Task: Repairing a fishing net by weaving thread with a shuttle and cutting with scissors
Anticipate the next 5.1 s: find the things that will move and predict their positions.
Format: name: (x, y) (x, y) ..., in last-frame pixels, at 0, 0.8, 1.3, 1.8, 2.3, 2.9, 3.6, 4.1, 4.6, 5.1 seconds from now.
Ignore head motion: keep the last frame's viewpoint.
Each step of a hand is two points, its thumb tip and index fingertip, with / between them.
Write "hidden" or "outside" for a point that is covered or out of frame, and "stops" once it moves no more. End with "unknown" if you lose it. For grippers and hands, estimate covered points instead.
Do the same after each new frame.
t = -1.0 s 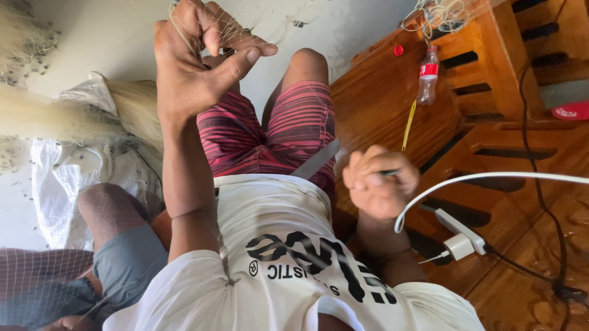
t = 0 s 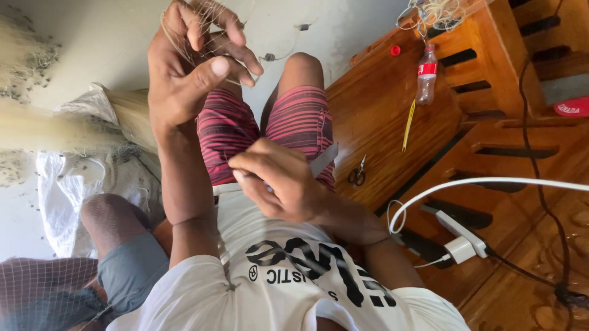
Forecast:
pale nylon fishing net with sinkers: (210, 23) (214, 15) outside (169, 39) outside outside outside outside outside outside
dark slim netting shuttle: (245, 173) (236, 62) (210, 69) (206, 95) (204, 52) (163, 61) (156, 72) (161, 69) (167, 70) (151, 45)
small black-handled scissors: (358, 173) (358, 173) (358, 173) (358, 173) (365, 167) (359, 164) hidden outside hidden (336, 1)
left hand: (226, 61)/(196, 47) (224, 77)/(203, 37) (194, 36)/(159, 24) (189, 79)/(156, 65) (191, 29)/(155, 26) (147, 25)/(108, 4) (149, 48)/(111, 24) (161, 49)/(117, 23) (169, 51)/(125, 25) (144, 14)/outside
right hand: (241, 170)/(233, 163) (250, 84)/(254, 69) (301, 109)/(300, 96) (387, 144)/(389, 138) (356, 173)/(362, 180) (354, 167)/(360, 171) (298, 29)/outside (262, 12)/outside (257, 12)/outside (348, 45)/(365, 18)

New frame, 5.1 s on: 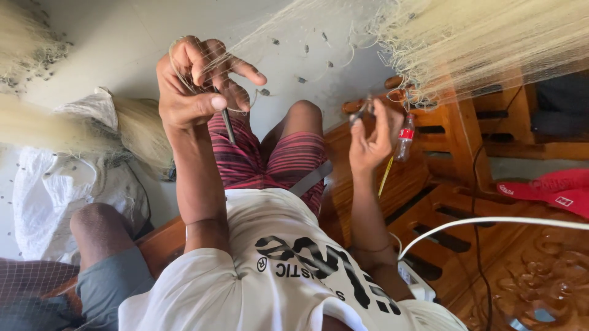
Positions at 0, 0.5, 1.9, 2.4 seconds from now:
pale nylon fishing net with sinkers: (219, 61) (251, 54) (267, 52) (354, 75)
dark slim netting shuttle: (226, 120) (262, 105) (299, 100) (358, 126)
small black-handled scissors: (364, 109) (352, 190) stops
left hand: (229, 100)/(200, 82) (269, 84)/(239, 71) (263, 30)/(259, 40) (314, 60)/(327, 49)
right hand: (358, 122)/(374, 106) (351, 189)/(349, 195) (307, 90)/(285, 70) (348, 127)/(346, 126)

